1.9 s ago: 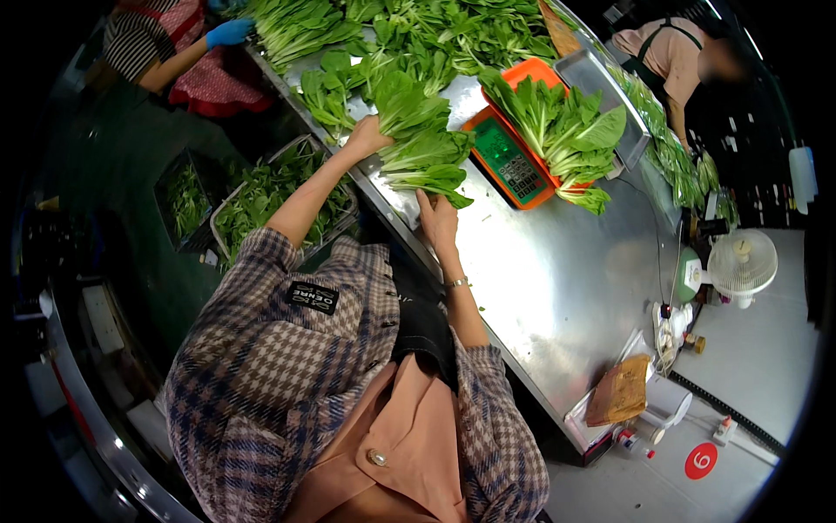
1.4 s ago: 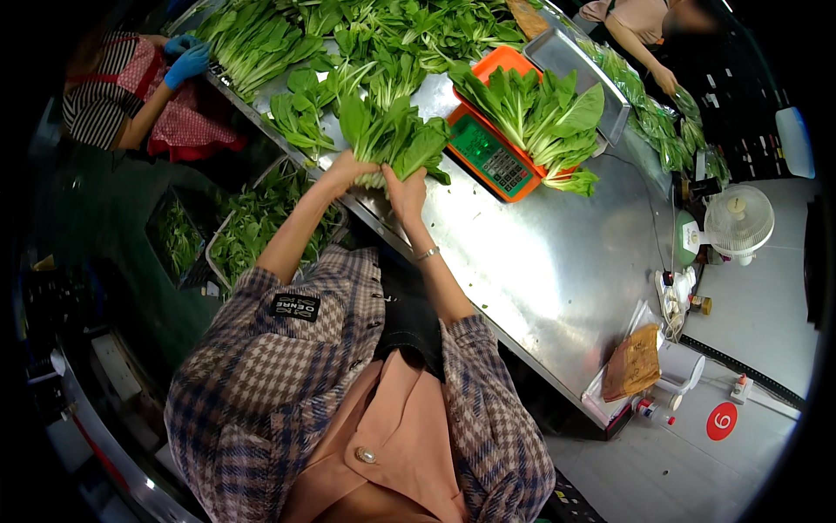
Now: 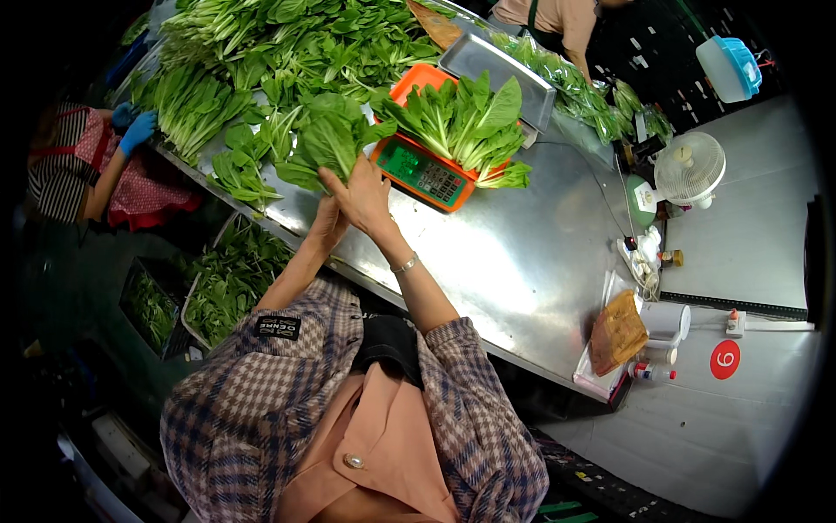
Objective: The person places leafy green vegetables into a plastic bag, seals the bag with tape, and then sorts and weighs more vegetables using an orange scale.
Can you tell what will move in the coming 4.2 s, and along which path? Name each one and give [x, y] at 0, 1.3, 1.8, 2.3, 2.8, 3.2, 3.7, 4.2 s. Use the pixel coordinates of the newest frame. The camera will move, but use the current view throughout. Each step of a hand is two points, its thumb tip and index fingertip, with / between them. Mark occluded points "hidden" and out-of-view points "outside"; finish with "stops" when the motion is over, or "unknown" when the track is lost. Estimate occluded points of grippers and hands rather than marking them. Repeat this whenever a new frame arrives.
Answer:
bunch of bok choy: [333, 144] [328, 129] [333, 133] [329, 132] [335, 139] [341, 164] [339, 167] [334, 171]
large bunch of bok choy: [460, 124] [492, 123] [477, 125] [456, 102] [453, 109] stops
left hand: [349, 182]/[353, 168] [324, 164]/[341, 158] [323, 168]/[339, 160] [322, 169]/[336, 161] [337, 180]/[346, 177] [344, 192]/[348, 189] [344, 195]/[345, 187] [343, 205]/[340, 196]
right hand: [321, 174]/[358, 156] [452, 115]/[478, 116] [517, 180]/[513, 191] [464, 117]/[502, 131] [377, 176]/[411, 152] [361, 181]/[358, 183] [355, 189]/[355, 186] [344, 199]/[348, 192]

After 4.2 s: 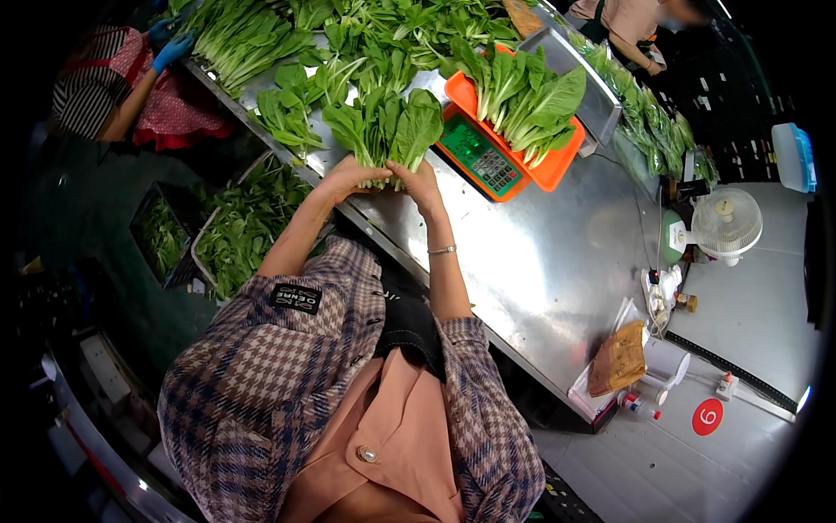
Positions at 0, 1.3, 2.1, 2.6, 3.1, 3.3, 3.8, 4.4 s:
bunch of bok choy: [384, 133] [341, 117] [375, 152] stops
large bunch of bok choy: [522, 99] [528, 83] [533, 95] [542, 100] [536, 108] stops
left hand: [387, 170]/[385, 160] [360, 163]/[359, 159] [524, 98]/[490, 52] [530, 113]/[534, 96] [522, 108]/[487, 55] [506, 88]/[458, 50] [491, 78]/[469, 60] [492, 65]/[490, 53]
right hand: [390, 165]/[394, 158] [525, 107]/[542, 104] [501, 106]/[531, 111] [551, 115]/[559, 117] [569, 170]/[579, 179] [558, 191]/[565, 191] [493, 118]/[508, 121] [477, 104]/[509, 111]

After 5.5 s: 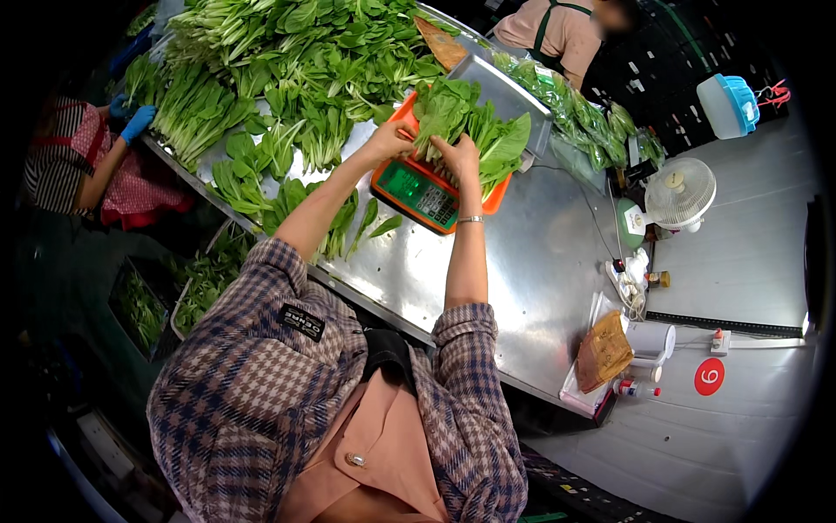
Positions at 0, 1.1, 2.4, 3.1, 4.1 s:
large bunch of bok choy: [473, 133] [459, 139] [465, 136] [466, 138] [450, 135]
left hand: [416, 145]/[413, 136] [356, 125]/[350, 126] [400, 133]/[394, 130] [400, 136]/[392, 124] [363, 252]/[359, 239]
right hand: [434, 138]/[451, 144] [530, 317]/[523, 322] [415, 141]/[421, 145] [410, 137]/[416, 136] [366, 235]/[370, 234]

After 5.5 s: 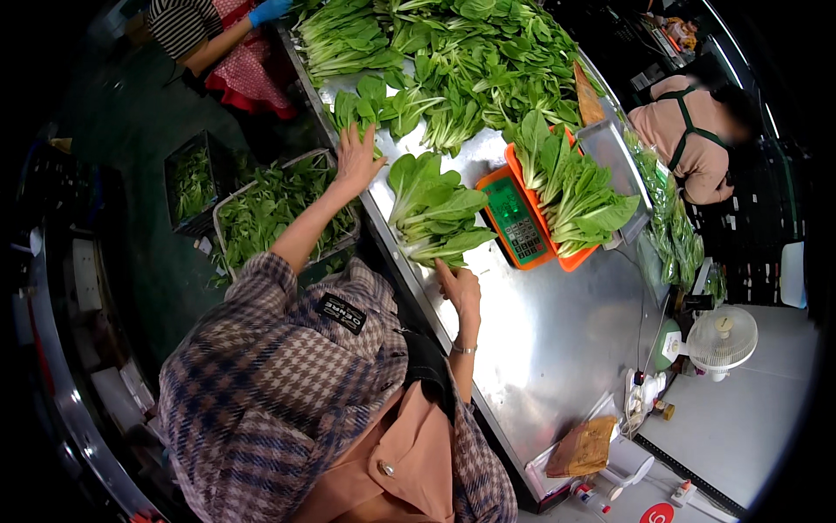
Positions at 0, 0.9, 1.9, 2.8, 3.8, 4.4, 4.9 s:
loose green leaves: [363, 110] [371, 97] [396, 104] [412, 89] hidden hidden hidden
brown wrapping sheet: [581, 448] [581, 448] [581, 448] [581, 448] [607, 420] [542, 357] [542, 357]
left hand: [387, 161]/[375, 128] [371, 132]/[369, 100] [405, 106]/[400, 94] [423, 99]/[448, 123] [430, 156]/[426, 141] [536, 164]/[508, 120] [532, 160]/[525, 124]
right hand: [438, 260]/[442, 284] [416, 249]/[421, 255] [427, 253]/[429, 259] [463, 312]/[461, 316] [587, 416]/[598, 410] [553, 202]/[590, 224] [551, 186]/[586, 220]

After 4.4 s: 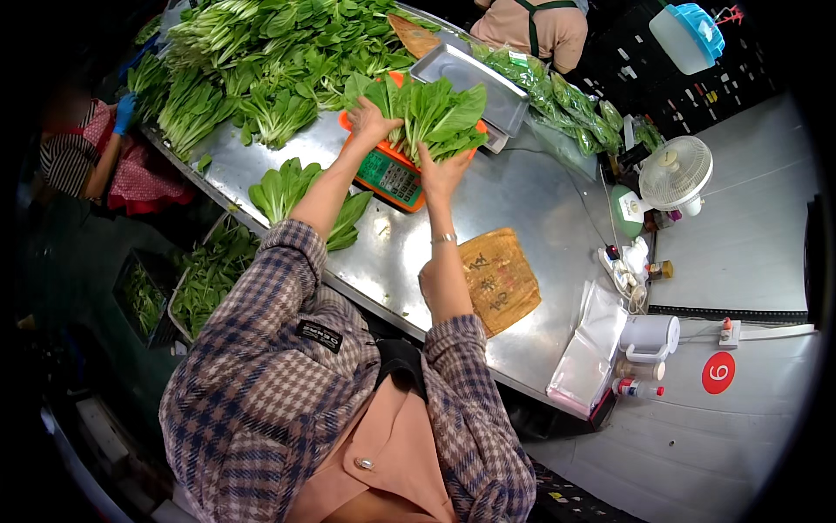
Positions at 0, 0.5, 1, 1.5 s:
left hand: [400, 123]/[358, 101] [395, 121]/[375, 95] [410, 125]/[373, 96] [411, 123]/[367, 88]

